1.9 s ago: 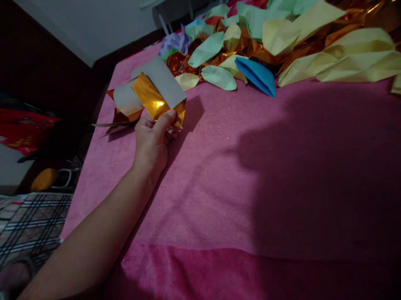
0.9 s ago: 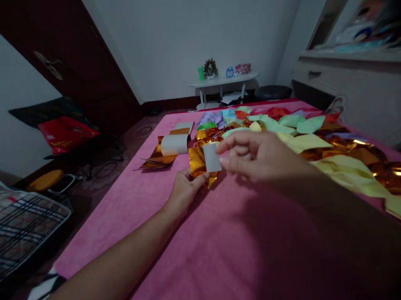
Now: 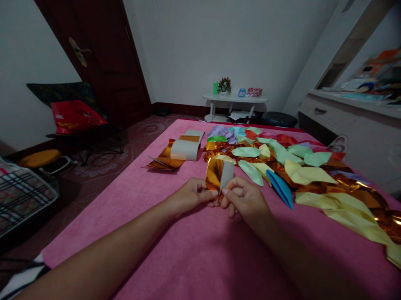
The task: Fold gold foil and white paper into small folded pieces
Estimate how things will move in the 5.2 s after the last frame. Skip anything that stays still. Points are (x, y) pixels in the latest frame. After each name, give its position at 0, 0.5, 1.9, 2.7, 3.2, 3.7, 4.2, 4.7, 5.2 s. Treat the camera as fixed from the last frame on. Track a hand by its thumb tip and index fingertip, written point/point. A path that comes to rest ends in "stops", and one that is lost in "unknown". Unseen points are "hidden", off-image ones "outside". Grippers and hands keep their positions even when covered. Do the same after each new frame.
gold foil sheet with white backing: (219, 177) (222, 174) (225, 174) (217, 188) (216, 190) (216, 189) (214, 188) stops
left hand: (224, 194)/(223, 201) (223, 189)/(222, 198) (219, 187)/(220, 196) (211, 207)/(203, 194) (206, 208)/(211, 208) (206, 203)/(208, 209) (208, 203)/(207, 207) (207, 205)/(207, 205) (207, 205)/(207, 203)
right hand: (220, 187)/(227, 193) (222, 188)/(223, 194) (222, 187)/(227, 194) (219, 207)/(216, 212) (218, 202)/(218, 207) (219, 199)/(215, 203) (219, 198)/(221, 193) stops

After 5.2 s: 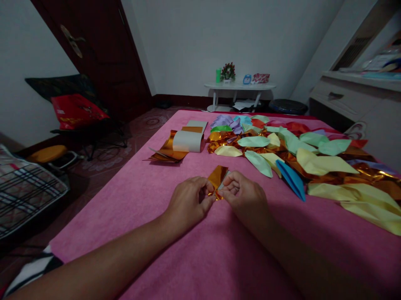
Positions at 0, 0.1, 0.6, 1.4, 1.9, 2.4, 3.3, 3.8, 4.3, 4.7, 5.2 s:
gold foil sheet with white backing: (217, 182) (217, 182) (217, 182) (219, 182) (222, 182) (223, 182) (222, 181) (225, 178) (230, 195) (226, 200) (217, 206)
left hand: (212, 197)/(212, 195) (212, 197)/(213, 194) (213, 196)/(215, 193) (214, 196)/(219, 192) (214, 196)/(220, 191) (211, 194)/(221, 192) (215, 193)/(210, 175) (213, 194)/(219, 171) (216, 191)/(217, 168) (218, 181)/(211, 174) (220, 175)/(216, 170)
right hand: (222, 191)/(225, 187) (223, 190)/(225, 188) (223, 191)/(225, 189) (229, 191)/(229, 191) (235, 200)/(229, 205) (231, 203)/(222, 205) (228, 200)/(218, 203) (226, 198)/(216, 201) (237, 171)/(233, 170) (225, 182)/(229, 190) (224, 181)/(223, 194)

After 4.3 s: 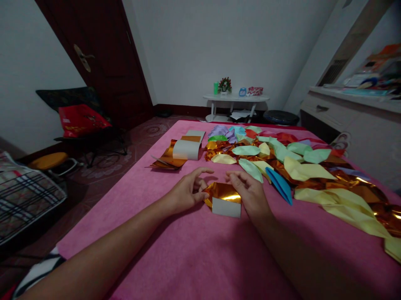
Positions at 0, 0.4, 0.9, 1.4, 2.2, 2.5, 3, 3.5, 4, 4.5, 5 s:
gold foil sheet with white backing: (224, 199) (220, 204) (212, 209) (204, 212) (206, 202) (205, 202) (207, 202) stops
left hand: (212, 195)/(213, 174) (213, 186)/(207, 180) (214, 180)/(211, 176) (216, 193)/(227, 186) (192, 222)/(210, 219) (196, 223)/(209, 220) (201, 217)/(203, 222) (200, 216)/(201, 222) (200, 215)/(199, 222) (201, 215)/(206, 212) (200, 213)/(210, 214)
right hand: (230, 177)/(227, 176) (219, 187)/(223, 194) (219, 186)/(217, 199) (218, 212)/(205, 214) (214, 212)/(217, 225) (214, 209)/(219, 220) (214, 207)/(220, 218) (214, 207)/(219, 215) (215, 207)/(219, 215) (215, 207)/(220, 214) (215, 211)/(212, 218)

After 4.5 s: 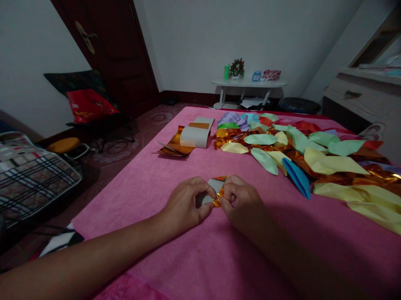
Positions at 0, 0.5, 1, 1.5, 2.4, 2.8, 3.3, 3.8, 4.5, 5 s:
left hand: (209, 203)/(214, 201) (208, 201)/(219, 203) (204, 200)/(219, 198) (207, 212)/(222, 205) (208, 210)/(218, 205) (209, 206)/(216, 206) (208, 204)/(211, 209) (207, 205)/(208, 209) (209, 210)/(212, 206) (207, 204)/(208, 206)
right hand: (225, 196)/(230, 204) (225, 200)/(221, 206) (219, 199)/(219, 207) (229, 205)/(225, 218) (229, 212)/(222, 208) (223, 203)/(223, 211) (222, 204)/(222, 209) (223, 203)/(223, 209) (224, 202)/(220, 206) (226, 202)/(218, 205)

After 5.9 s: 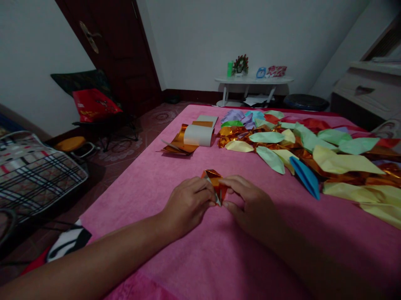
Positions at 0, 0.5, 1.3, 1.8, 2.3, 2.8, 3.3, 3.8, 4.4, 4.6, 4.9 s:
left hand: (214, 201)/(216, 203) (209, 201)/(221, 202) (206, 204)/(217, 210) (210, 205)/(223, 204) (210, 205)/(222, 206) (209, 205)/(221, 206) (209, 192)/(213, 196) (210, 191)/(213, 189) stops
right hand: (229, 200)/(217, 184) (228, 197)/(218, 202) (224, 194)/(221, 193) (223, 194)/(223, 193) (222, 195)/(219, 195) (223, 193)/(219, 200) (222, 198)/(220, 206) (222, 197)/(218, 205) (224, 192)/(222, 194) stops

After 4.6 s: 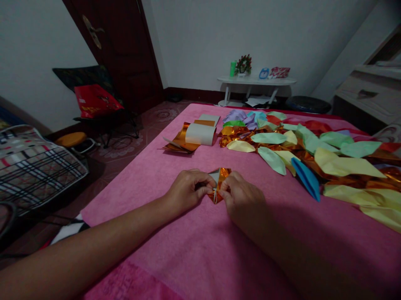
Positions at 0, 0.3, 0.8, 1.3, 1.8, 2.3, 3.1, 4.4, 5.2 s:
gold foil sheet with white backing: (218, 184) (218, 184) (218, 184) (218, 184) (219, 182) (222, 182) (221, 195) (225, 193) (225, 187)
left hand: (212, 188)/(215, 190) (212, 188)/(215, 191) (211, 188)/(215, 191) (213, 188)/(218, 193) (212, 188)/(218, 196) (210, 187)/(214, 189) (212, 182)/(218, 178) (215, 194)/(217, 196) (219, 187)/(213, 182)
right hand: (224, 189)/(224, 194) (223, 190)/(223, 195) (224, 188)/(223, 193) (223, 190)/(222, 192) (220, 196)/(219, 202) (218, 197)/(214, 196) (244, 199)/(240, 206) (238, 205)/(236, 203) (238, 189)/(240, 189)

